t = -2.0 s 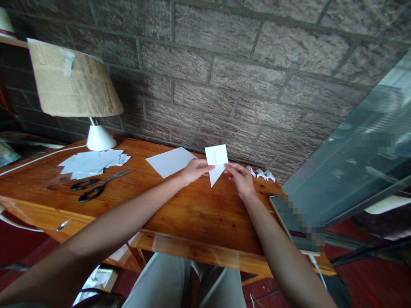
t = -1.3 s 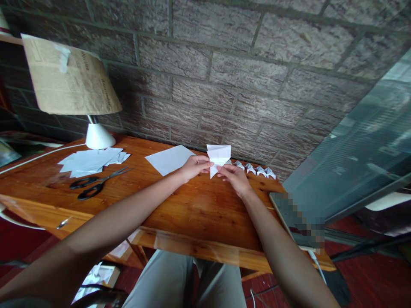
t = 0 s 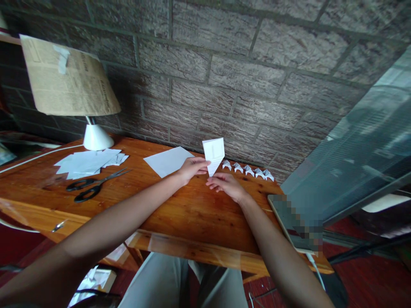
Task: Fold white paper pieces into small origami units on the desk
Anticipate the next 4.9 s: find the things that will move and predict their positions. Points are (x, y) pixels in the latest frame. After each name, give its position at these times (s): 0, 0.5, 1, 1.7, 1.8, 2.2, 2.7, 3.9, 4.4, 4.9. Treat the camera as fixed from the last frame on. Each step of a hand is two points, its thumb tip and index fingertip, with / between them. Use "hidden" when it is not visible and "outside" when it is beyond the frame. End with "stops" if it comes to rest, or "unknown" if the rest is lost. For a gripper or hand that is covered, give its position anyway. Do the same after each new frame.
folded white origami paper: (214, 154) (217, 162) (215, 168) (224, 158) (221, 161) (210, 161) (209, 166) (215, 163) stops
left hand: (213, 163)/(211, 163) (216, 169)/(215, 169) (218, 171)/(217, 165) (215, 165)/(214, 158) (215, 166)/(214, 161) (212, 163)/(210, 159) (209, 160)/(207, 156) (215, 167)/(215, 160) stops
right hand: (209, 179)/(209, 182) (222, 166)/(221, 168) (222, 169)/(223, 170) (221, 166)/(225, 169) (220, 167)/(223, 169) (222, 166)/(223, 159) (227, 170)/(227, 154) (219, 168)/(219, 168) (222, 166)/(223, 166) (221, 167)/(221, 164)

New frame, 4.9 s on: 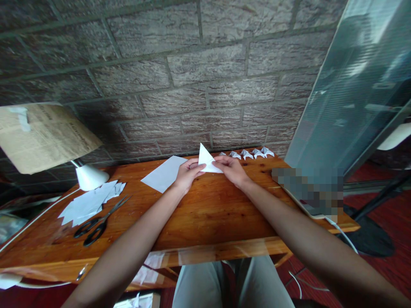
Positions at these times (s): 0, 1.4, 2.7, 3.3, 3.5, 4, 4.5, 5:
left hand: (207, 165)/(203, 159) (205, 161)/(203, 159) (206, 163)/(203, 159) (203, 160)/(202, 158) (199, 156)/(201, 157) (198, 155)/(198, 157) (201, 157)/(201, 158) (204, 159)/(206, 165)
right hand: (212, 162)/(212, 160) (211, 164)/(211, 161) (210, 163)/(209, 163) (207, 168)/(208, 171) stops

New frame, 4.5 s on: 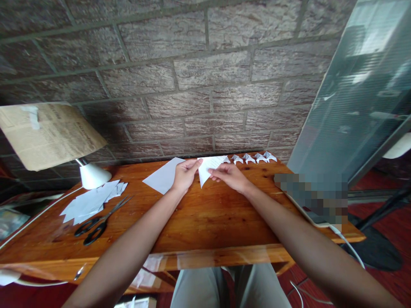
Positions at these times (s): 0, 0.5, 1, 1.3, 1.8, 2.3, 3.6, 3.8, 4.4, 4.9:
folded white origami paper: (208, 168) (210, 168) (212, 165) (214, 163) (216, 160) (221, 155) (209, 169) stops
left hand: (203, 161)/(204, 162) (207, 163)/(208, 169) (208, 166)/(209, 173) (211, 168)/(212, 172) (212, 169)/(211, 174) (211, 168)/(211, 167) (208, 169)/(207, 163) (208, 168)/(207, 164) (204, 163)/(204, 162) (202, 162)/(200, 164)
right hand: (209, 172)/(210, 176) (209, 171)/(212, 175) (211, 168)/(214, 173) (213, 166)/(216, 171) (216, 162)/(219, 168) (220, 157)/(223, 165) (211, 172)/(214, 171) stops

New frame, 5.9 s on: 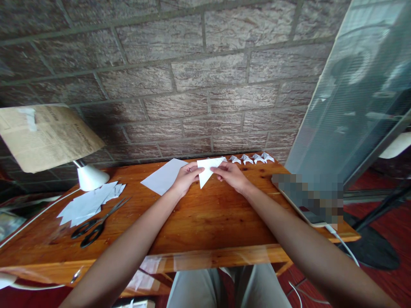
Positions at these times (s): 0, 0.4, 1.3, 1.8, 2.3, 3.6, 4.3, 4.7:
folded white origami paper: (207, 169) (209, 168) (207, 171) (206, 172) (205, 171) (217, 161) (219, 156) (219, 160)
left hand: (205, 169)/(204, 164) (206, 170)/(204, 163) (206, 169)/(206, 166) (203, 164)/(204, 166) (208, 172)/(207, 168) (211, 174)/(212, 176) (211, 175)/(213, 171) (209, 177)/(208, 158)
right hand: (210, 169)/(213, 170) (215, 161)/(215, 168) (209, 173)/(210, 171) (209, 173)/(210, 172) (209, 175)/(209, 172) (215, 165)/(220, 167) (218, 161)/(225, 164) (219, 163)/(225, 163)

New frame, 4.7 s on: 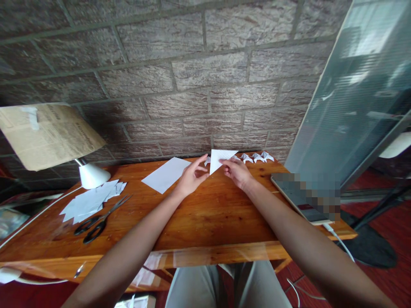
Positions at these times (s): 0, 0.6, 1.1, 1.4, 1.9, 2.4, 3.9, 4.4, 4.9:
folded white origami paper: (220, 158) (215, 168) (208, 164) (212, 166) stops
left hand: (210, 174)/(209, 156) (214, 174)/(215, 171) (198, 157)/(198, 158) (200, 159)/(200, 156) (197, 157)/(198, 155) (196, 156)/(197, 155) (197, 159)/(194, 157) (196, 158)/(194, 157) (206, 165)/(206, 161)
right hand: (219, 161)/(225, 161) (216, 165)/(219, 164) (211, 168)/(212, 165) stops

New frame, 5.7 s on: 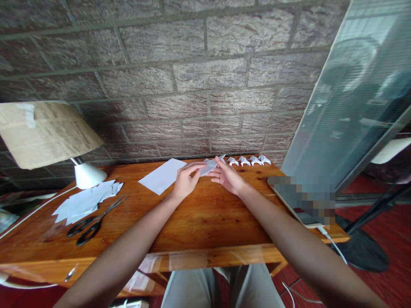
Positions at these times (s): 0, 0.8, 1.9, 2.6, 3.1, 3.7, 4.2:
folded white origami paper: (210, 166) (209, 168) (208, 168) (215, 162) (216, 161) (217, 161) (207, 170)
right hand: (214, 159)/(208, 165) (208, 170)/(210, 169) (209, 169)/(211, 169) (214, 165)/(217, 163) (215, 164)/(219, 163) (217, 161)/(221, 163) (209, 169)/(211, 170)

